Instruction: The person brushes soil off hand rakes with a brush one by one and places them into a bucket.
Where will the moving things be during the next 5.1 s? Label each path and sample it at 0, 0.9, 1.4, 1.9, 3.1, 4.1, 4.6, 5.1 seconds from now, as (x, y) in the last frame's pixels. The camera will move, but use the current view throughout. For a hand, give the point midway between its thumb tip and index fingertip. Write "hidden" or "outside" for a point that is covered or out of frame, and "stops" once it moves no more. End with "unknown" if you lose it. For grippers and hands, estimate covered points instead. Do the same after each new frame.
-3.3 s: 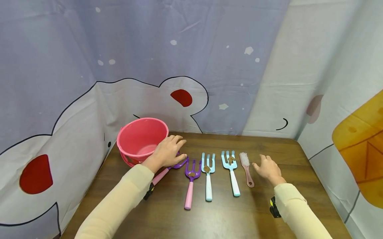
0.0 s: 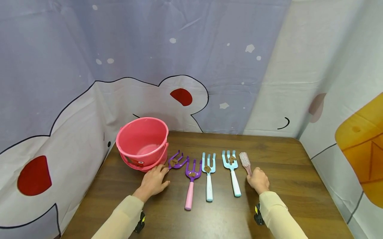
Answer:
purple hand rake with pink handle: (169, 169) (168, 169) (169, 169) (169, 168) (168, 169) (179, 167) (183, 166) (189, 168)
pink brush with white bristles: (248, 168) (247, 167) (247, 167) (247, 167) (249, 167) (245, 159) (236, 156) (223, 157)
left hand: (169, 174) (166, 174) (165, 174) (164, 175) (161, 176) (170, 173) (174, 171) (179, 172)
right hand: (252, 175) (251, 173) (248, 173) (248, 173) (250, 173) (247, 164) (238, 160) (227, 162)

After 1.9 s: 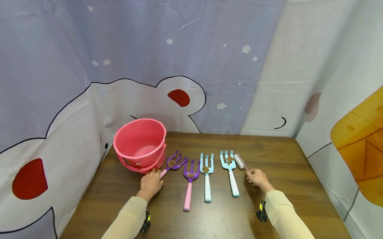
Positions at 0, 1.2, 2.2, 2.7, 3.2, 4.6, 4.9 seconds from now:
purple hand rake with pink handle: (167, 169) (166, 170) (177, 168) (181, 167) (187, 168) (196, 169) (197, 169)
pink brush with white bristles: (245, 167) (247, 167) (242, 159) (234, 156) (221, 158) (212, 167) (213, 167)
left hand: (162, 176) (159, 177) (168, 174) (172, 172) (177, 173) (185, 172) (186, 172)
right hand: (246, 173) (248, 173) (245, 164) (236, 160) (225, 162) (216, 169) (218, 168)

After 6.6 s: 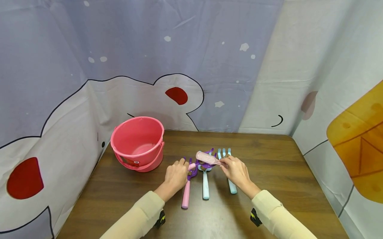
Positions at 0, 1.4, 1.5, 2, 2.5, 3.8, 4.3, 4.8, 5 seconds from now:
pink brush with white bristles: (215, 161) (218, 157) (217, 157) (214, 161) (218, 164) (216, 158) (222, 162) (227, 163) (229, 164)
right hand: (220, 163) (222, 160) (221, 160) (219, 164) (222, 167) (220, 161) (226, 164) (232, 166) (234, 167)

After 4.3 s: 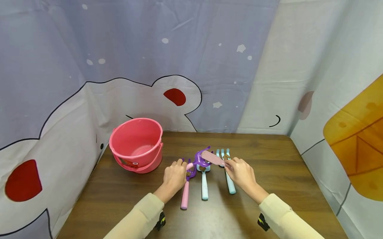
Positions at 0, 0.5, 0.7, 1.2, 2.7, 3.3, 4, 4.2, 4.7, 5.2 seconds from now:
pink brush with white bristles: (220, 162) (225, 163) (227, 164) (233, 166) (218, 158) (230, 149) (234, 147) (235, 146) (235, 146) (230, 147)
left hand: (185, 168) (184, 168) (182, 168) (182, 167) (188, 169) (184, 170) (186, 169) (188, 169) (191, 170) (195, 169)
right hand: (225, 164) (230, 166) (233, 167) (238, 168) (223, 162) (234, 152) (239, 152) (239, 151) (238, 151) (234, 152)

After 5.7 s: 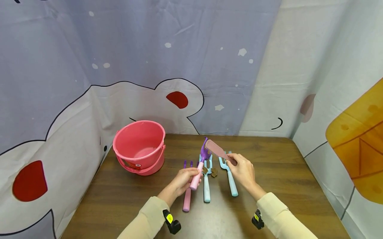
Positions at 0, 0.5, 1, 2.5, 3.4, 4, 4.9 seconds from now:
pink brush with white bristles: (222, 153) (215, 158) (218, 156) (227, 150) (215, 159) (222, 156) (232, 150)
right hand: (226, 158) (219, 161) (221, 159) (231, 155) (220, 163) (225, 159) (235, 155)

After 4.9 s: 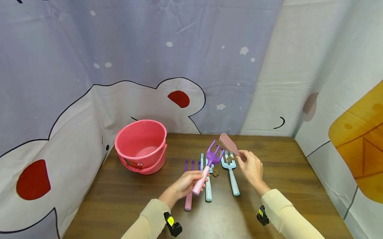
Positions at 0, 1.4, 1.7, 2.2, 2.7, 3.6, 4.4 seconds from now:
purple hand rake with pink handle: (208, 165) (199, 159) (197, 155) (190, 149) (179, 143) (152, 134) (138, 139)
pink brush with white bristles: (234, 149) (239, 153) (239, 154) (239, 156) (239, 156) stops
left hand: (205, 174) (193, 166) (191, 162) (183, 153) (171, 147) (145, 139) (130, 144)
right hand: (237, 154) (243, 158) (242, 158) (243, 159) stops

